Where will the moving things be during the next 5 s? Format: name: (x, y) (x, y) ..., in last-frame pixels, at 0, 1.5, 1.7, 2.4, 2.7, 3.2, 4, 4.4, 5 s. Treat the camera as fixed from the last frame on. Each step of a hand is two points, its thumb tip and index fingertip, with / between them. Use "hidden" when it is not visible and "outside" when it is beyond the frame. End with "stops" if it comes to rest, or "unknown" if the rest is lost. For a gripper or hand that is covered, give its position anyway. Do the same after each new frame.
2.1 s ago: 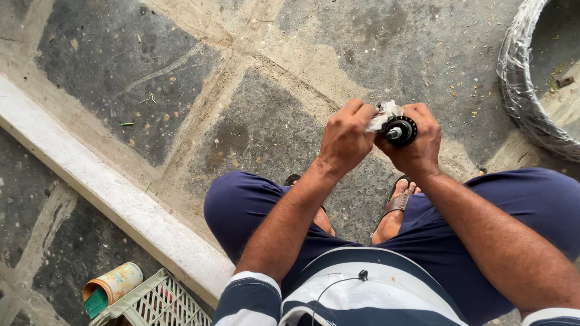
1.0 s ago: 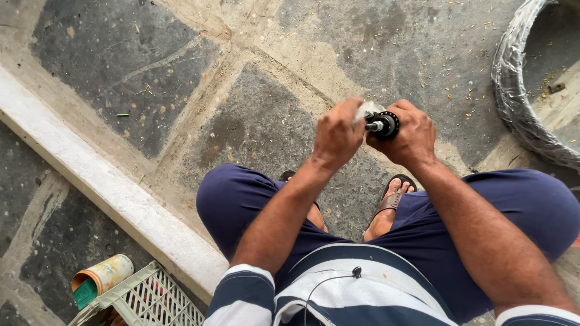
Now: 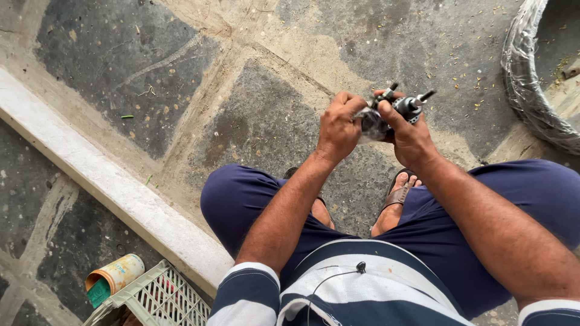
thick black bicycle hub: (407, 109) (379, 113) (400, 123) (355, 138) hidden hidden (350, 109) (351, 97) (343, 94)
slim black bicycle hub: (382, 102) (349, 123) (368, 116) (340, 139) stops
clear printed plastic bag: (370, 125) (322, 125) (294, 110) (331, 127) (332, 97) (325, 103) hidden hidden hidden
small black ring cap: hidden hidden hidden hidden hidden hidden (348, 101) (346, 91) (340, 91)
left hand: (359, 108)/(366, 109) (334, 128)/(322, 129) (295, 111)/(290, 110) (301, 82)/(309, 86) (316, 74)/(329, 74) (295, 73)/(311, 90) (331, 108)/(330, 99) (337, 94)/(337, 88) (330, 99)/(327, 99)
right hand: (384, 107)/(380, 98) (362, 103)/(366, 107) (384, 106)/(381, 114) (354, 107)/(368, 98) (346, 101)/(339, 81) (320, 120)/(320, 71) (341, 115)/(343, 108) (346, 110)/(344, 103) (351, 103)/(352, 99)

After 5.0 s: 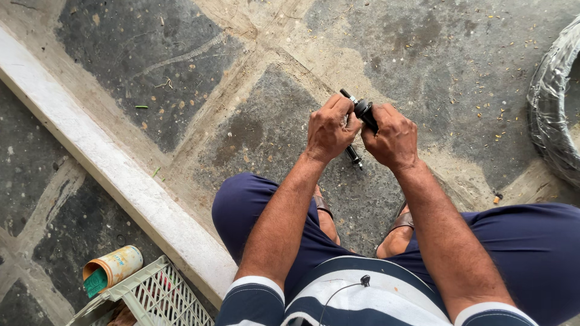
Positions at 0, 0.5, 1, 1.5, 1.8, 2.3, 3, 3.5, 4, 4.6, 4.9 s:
thick black bicycle hub: (367, 113) (385, 133) (379, 155) stops
thick black bicycle hub: hidden hidden hidden hidden hidden hidden hidden outside (363, 132) (349, 115) (365, 130)
slim black bicycle hub: hidden hidden hidden hidden hidden hidden hidden outside (377, 141) (373, 152) hidden
clear plastic bag: hidden hidden hidden hidden hidden hidden hidden outside (357, 119) (340, 111) (357, 107)
clear printed plastic bag: hidden hidden hidden hidden hidden hidden hidden outside (382, 153) (361, 175) (366, 183)
small black ring cap: (362, 108) (320, 93) hidden hidden hidden hidden hidden hidden hidden hidden hidden
packet of orange-red spokes: hidden hidden hidden outside outside (579, 283) hidden hidden hidden hidden hidden
left hand: (352, 115)/(349, 114) (315, 97)/(311, 96) (341, 94)/(338, 115) (334, 113)/(340, 110) (326, 105)/(325, 122) (335, 115)/(324, 127) (352, 117)/(344, 123) (413, 139)/(407, 125) (362, 100)/(360, 113) (320, 78)/(343, 90) (339, 91)/(366, 103)
right hand: (372, 121)/(373, 117) (382, 143)/(385, 130) (375, 146)/(383, 135) outside outside (552, 247)/(551, 250) (514, 267)/(526, 277) (557, 180)/(576, 150) (370, 155)/(376, 143) (364, 165)/(383, 120) (359, 158)/(361, 140)

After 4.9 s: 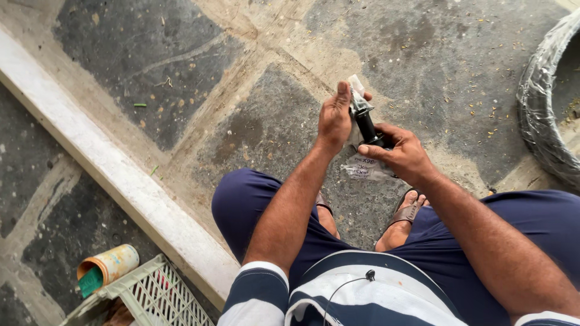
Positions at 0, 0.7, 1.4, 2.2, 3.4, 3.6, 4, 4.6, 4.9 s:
thick black bicycle hub: (365, 125) (383, 107) (371, 122) (341, 99) (333, 155) stops
slim black bicycle hub: hidden hidden hidden hidden (401, 155) (405, 145) (405, 147) (413, 139) (409, 130)
clear plastic bag: (357, 101) (360, 147) (361, 153) (356, 127) (400, 171) (408, 179) stops
clear printed plastic bag: (365, 168) (365, 168) (365, 168) (365, 168) (394, 158) (399, 149) (409, 149) (414, 139) (413, 128)
small black ring cap: hidden (394, 129) (377, 137) (383, 156) hidden hidden hidden hidden hidden
left hand: (340, 86)/(366, 99) (371, 96)/(380, 99) (377, 100)/(374, 119) (328, 81)/(336, 96) (364, 113)/(370, 123) (359, 125)/(364, 126) (384, 148)/(378, 136) (386, 143)/(397, 143) (382, 136)/(389, 141)
right hand: (360, 152)/(361, 135) (380, 141)/(383, 122) (392, 141)/(390, 133) (387, 149)/(391, 147) (383, 123)/(380, 126) (410, 96)/(394, 109) (407, 97)/(389, 112) (422, 94)/(404, 99) (410, 104)/(406, 99)

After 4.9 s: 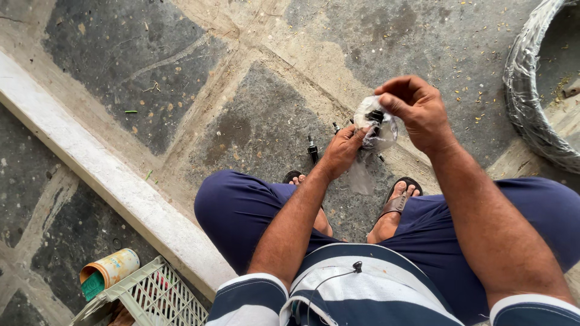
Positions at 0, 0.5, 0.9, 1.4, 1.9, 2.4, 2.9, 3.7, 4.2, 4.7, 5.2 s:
slim black bicycle hub: (373, 125) (374, 125) (388, 136) (378, 127) (389, 105) (427, 72) (386, 128) (377, 144) stops
clear printed plastic bag: (375, 122) (374, 121) (383, 127) (365, 124) (380, 105) (338, 109) (287, 92) (282, 57) (285, 101) (311, 133) (271, 163)
small black ring cap: hidden hidden hidden hidden (347, 95) (347, 95) (347, 95) (336, 77) hidden hidden hidden
left hand: (366, 128)/(375, 133) (366, 127)/(370, 127) (373, 144)/(379, 141) (360, 123)/(368, 132) (358, 120)/(363, 116) (320, 101)/(322, 111) (276, 86)/(268, 99) (302, 99)/(307, 97) (319, 85)/(329, 85) (336, 79)/(348, 83) (329, 76)/(339, 74)
right hand: (387, 95)/(385, 90) (378, 114)/(391, 94) (401, 102)/(391, 98) (388, 101)/(384, 107) (408, 89)/(406, 89) (462, 56)/(463, 59) (393, 121)/(398, 120) (354, 108)/(352, 103) (329, 107)/(326, 100) (351, 109)/(350, 100) (332, 141)/(334, 102)

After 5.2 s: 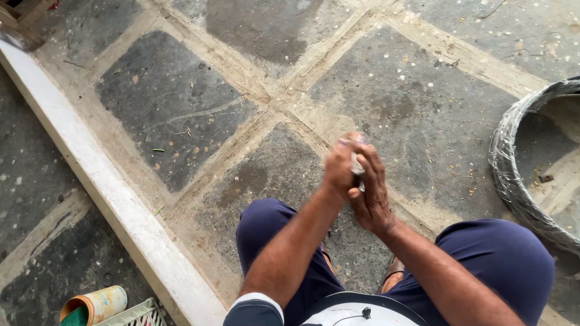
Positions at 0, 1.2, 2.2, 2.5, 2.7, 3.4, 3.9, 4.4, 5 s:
bundle of neon green spokes: hidden hidden outside outside outside outside (551, 314) outside outside
long translucent plastic sleeve: hidden hidden outside outside outside outside (547, 310) outside outside
left hand: (349, 138)/(356, 138) (305, 149)/(345, 131) (339, 160)/(349, 158) (370, 177)/(368, 169) (376, 195)/(374, 180) (360, 214)/(358, 199) (358, 193)/(356, 183) (372, 203)/(372, 189) (395, 208)/(393, 191)
right hand: (355, 187)/(360, 155) (353, 171)/(348, 158) (570, 164)/outside outside (502, 289)/(512, 280) outside (445, 310)/(447, 318) (563, 236)/(564, 245) (542, 211)/(547, 213)

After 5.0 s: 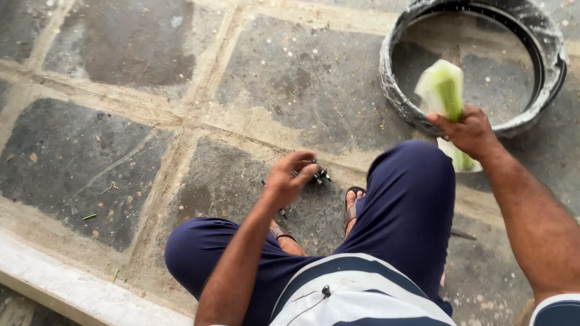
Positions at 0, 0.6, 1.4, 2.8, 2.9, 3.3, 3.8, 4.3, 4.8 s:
bundle of neon green spokes: (453, 113) (291, 150) (287, 157) (283, 152) (279, 152) (233, 140) (237, 151) (286, 117) (329, 128)
long translucent plastic sleeve: (449, 109) (287, 148) (275, 154) (296, 152) (295, 154) (307, 153) hidden hidden hidden
left hand: (318, 167)/(313, 154) (280, 127)/(285, 121) (276, 142)/(274, 133) (308, 150)/(298, 140) (301, 145)/(292, 134) (199, 116)/(215, 127) (215, 127)/(230, 145) (278, 100)/(287, 113) (293, 167)/(278, 174)
right hand: (427, 118)/(434, 118) (301, 160)/(302, 146) (297, 172)/(298, 169) (305, 170)/(302, 162) (303, 178)/(301, 169) (333, 172)/(329, 160) (430, 162)/(434, 143) (317, 152)/(310, 132) (339, 155)/(349, 151)

